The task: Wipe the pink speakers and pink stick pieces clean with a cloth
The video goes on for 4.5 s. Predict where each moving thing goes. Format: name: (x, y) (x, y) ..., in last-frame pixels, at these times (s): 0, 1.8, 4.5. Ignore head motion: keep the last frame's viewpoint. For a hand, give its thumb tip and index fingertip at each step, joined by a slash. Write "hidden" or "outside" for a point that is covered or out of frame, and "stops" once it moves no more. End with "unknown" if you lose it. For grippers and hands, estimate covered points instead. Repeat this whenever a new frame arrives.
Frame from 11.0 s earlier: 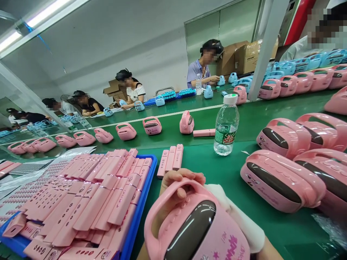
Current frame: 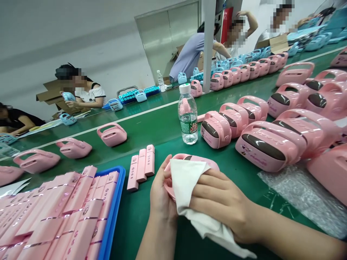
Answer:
white cloth: (192, 195) (231, 176) (131, 125)
pink speaker with handle: (187, 173) (198, 196) hidden
pink speaker with handle: (112, 135) (112, 135) (134, 143)
left hand: (172, 168)/(169, 156) (173, 180)/(172, 154) (147, 163)/(151, 159)
right hand: (199, 219)/(184, 206) (230, 186)/(204, 166) (122, 125)/(133, 129)

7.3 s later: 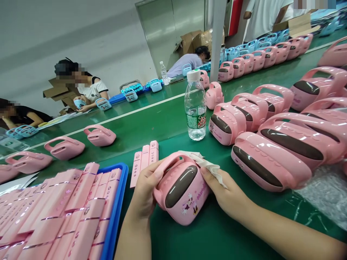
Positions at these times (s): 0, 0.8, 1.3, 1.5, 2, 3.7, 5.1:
white cloth: (207, 165) (197, 166) (215, 177) (223, 179) (238, 170) (162, 114) (129, 133)
pink speaker with handle: (183, 190) (180, 183) (176, 162) (183, 169) (191, 181) (170, 116) (176, 112)
pink speaker with handle: (100, 136) (100, 136) (100, 136) (100, 136) (100, 136) (100, 136) (120, 133)
left hand: (165, 171)/(177, 158) (166, 169)/(172, 166) (157, 170)/(158, 152) (165, 171)/(166, 156) (174, 173)/(173, 154) (158, 175)/(158, 158) unknown
right hand: (200, 166)/(188, 153) (193, 195)/(178, 170) (195, 211)/(194, 178) (211, 215)/(207, 163) (224, 176)/(226, 148) (154, 114)/(156, 109) (114, 127)/(116, 123)

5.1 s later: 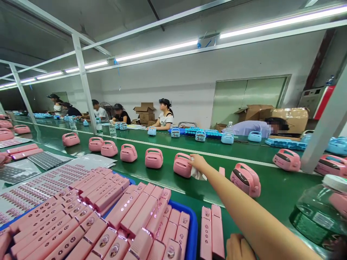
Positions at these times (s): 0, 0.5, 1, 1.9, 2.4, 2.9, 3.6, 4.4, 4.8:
white cloth: (197, 173) (242, 199) (266, 225) outside outside outside hidden hidden hidden
pink speaker with handle: (183, 165) (221, 185) outside outside outside hidden hidden hidden hidden
right hand: (189, 161)/(190, 158) (224, 175)/(224, 174) unknown

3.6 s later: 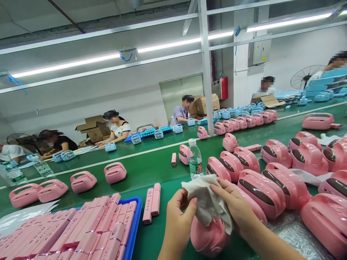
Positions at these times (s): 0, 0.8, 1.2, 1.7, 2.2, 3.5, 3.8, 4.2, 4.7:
white cloth: (207, 200) (182, 207) (190, 208) (209, 209) (221, 218) (198, 158) (185, 146) (195, 135) (189, 161)
pink speaker with handle: (209, 235) (209, 235) (209, 235) (196, 220) (184, 223) (180, 222) (181, 219) (188, 220) (204, 226)
clear plastic bottle with green label: (196, 160) (196, 160) (196, 160) (196, 160) (196, 160) (196, 160) (194, 164) (174, 145) (170, 152)
left hand: (198, 198)/(199, 195) (173, 193)/(172, 182) (176, 211)/(184, 226) (200, 226)/(188, 194) (180, 211)/(179, 200) (180, 209)/(179, 197) (180, 211)/(181, 199) (175, 208)/(177, 199) (201, 230)/(198, 209)
right hand: (210, 186)/(205, 179) (187, 194)/(181, 190) (184, 197)/(185, 208) (215, 208)/(219, 223) (221, 202)/(207, 204) (204, 153)/(198, 151) (183, 141)/(183, 141) (192, 128)/(192, 128) (187, 149)/(185, 148)

